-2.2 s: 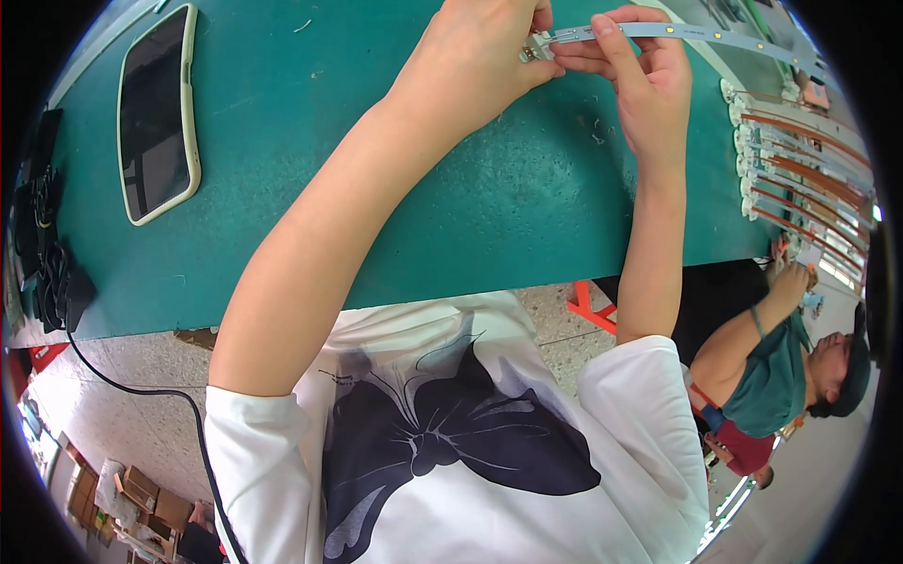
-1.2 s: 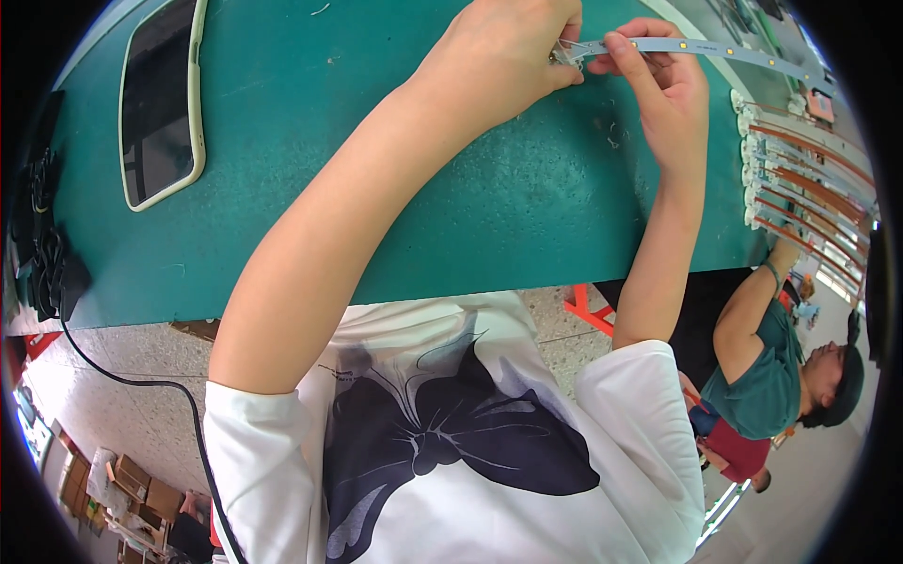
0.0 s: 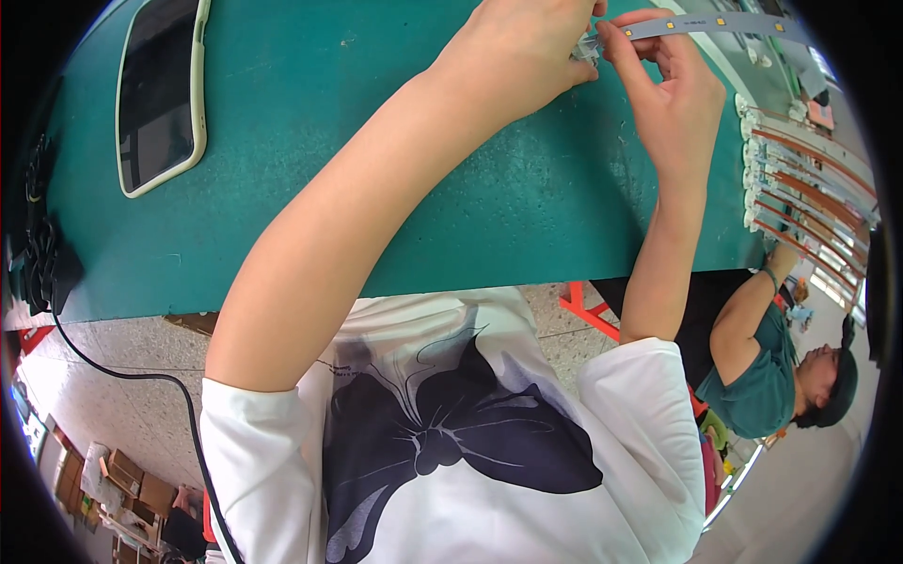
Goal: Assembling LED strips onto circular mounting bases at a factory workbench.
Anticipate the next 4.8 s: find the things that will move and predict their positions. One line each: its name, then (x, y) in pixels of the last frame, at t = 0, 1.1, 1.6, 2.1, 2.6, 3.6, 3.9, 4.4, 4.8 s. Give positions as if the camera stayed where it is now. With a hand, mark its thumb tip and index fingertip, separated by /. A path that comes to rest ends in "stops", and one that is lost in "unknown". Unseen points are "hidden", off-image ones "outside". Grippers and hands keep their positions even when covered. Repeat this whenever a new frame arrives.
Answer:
LED strip with round white base: (701, 23) (743, 124) (743, 138) (752, 154) (820, 200) (801, 183) stops
LED strip with round white base: hidden hidden hidden hidden hidden outside hidden outside (737, 43)
left hand: (592, 66)/(596, 11) (630, 39)/outside (615, 41)/outside (655, 61)/(691, 22) (588, 76)/outside (596, 77)/(625, 1) (601, 74)/(622, 1) (606, 56)/outside (569, 47)/(578, 0)
right hand: (620, 32)/(625, 32) (686, 52)/(677, 37) (673, 58)/(667, 41) (687, 73)/(685, 55) (749, 135)/(746, 132) outside unknown

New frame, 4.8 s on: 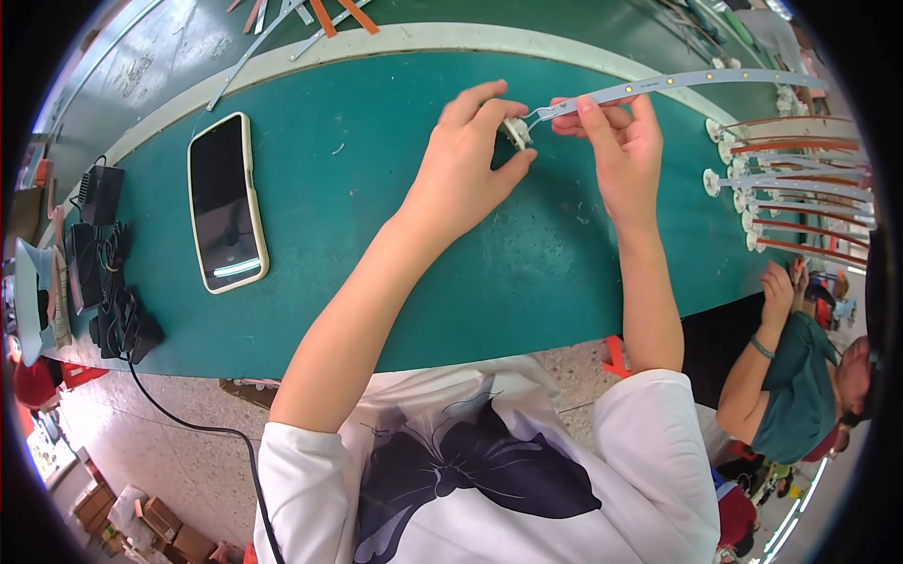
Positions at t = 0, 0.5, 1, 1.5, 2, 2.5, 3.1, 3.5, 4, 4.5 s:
LED strip with round white base: (656, 85) (623, 79) (604, 67) (594, 57) (590, 54) (609, 52) (605, 43) (801, 154) (792, 166) (783, 159)
left hand: (519, 152)/(515, 109) (502, 151)/(489, 102) (506, 149)/(492, 116) (510, 148)/(494, 116) (512, 145)/(495, 113) (517, 146)/(489, 92) (517, 161)/(496, 87) stops
right hand: (584, 100)/(586, 95) (545, 109)/(544, 91) (532, 111)/(529, 101) (523, 110)/(523, 100) (519, 115)/(517, 105) (524, 111)/(525, 101) (520, 118)/(519, 106) (726, 139)/(725, 138) (725, 169)/(728, 168) (390, 8)/outside

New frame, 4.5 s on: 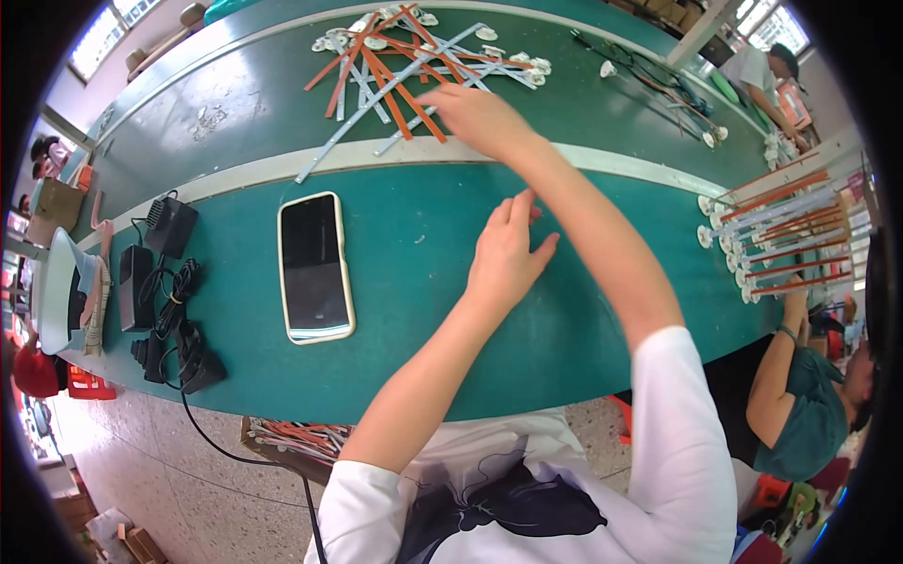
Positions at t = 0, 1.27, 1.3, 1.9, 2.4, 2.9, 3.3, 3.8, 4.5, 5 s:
LED strip with round white base: (388, 87) (654, 185) (656, 184) (653, 214) (645, 201) (644, 206) (638, 208) (631, 213) (630, 220) (654, 212)
left hand: (549, 240)/(535, 190) (564, 256)/(560, 213) (564, 259)/(563, 220) (555, 247)/(552, 228) (553, 254)/(552, 229) (565, 264)/(558, 234) (564, 266)/(556, 238) (565, 266)/(557, 241) (564, 263)/(556, 239) (571, 263)/(561, 216)
right hand: (446, 117)/(424, 102) (605, 204)/(605, 190) (602, 208)/(602, 195) (617, 213)/(598, 204) (588, 220)/(577, 210) (589, 225)/(579, 215) (591, 230)/(582, 223) (583, 236)/(580, 229) (576, 241)/(576, 234) (612, 222)/(611, 213)

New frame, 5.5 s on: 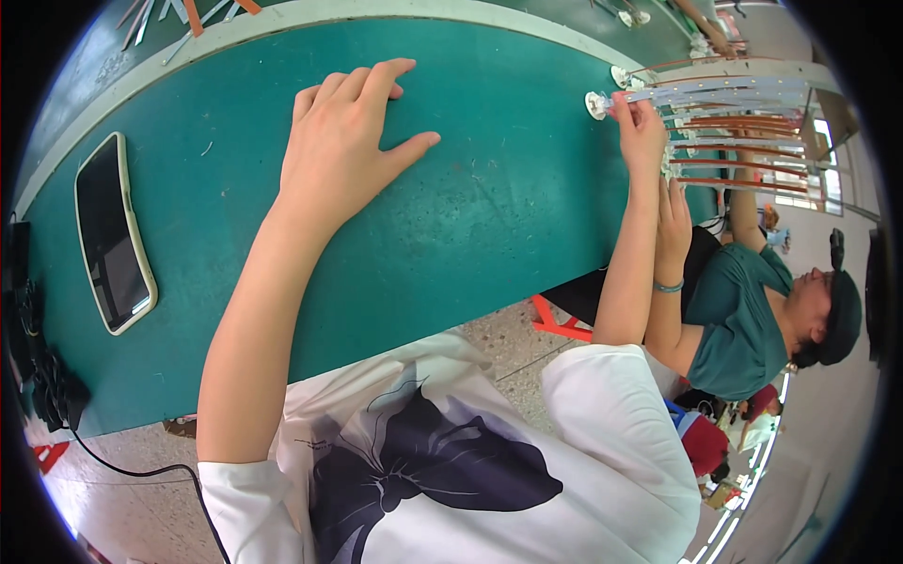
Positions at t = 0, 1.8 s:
LED strip with round white base: (698, 90) (722, 88)
right hand: (615, 99)/(614, 99) outside

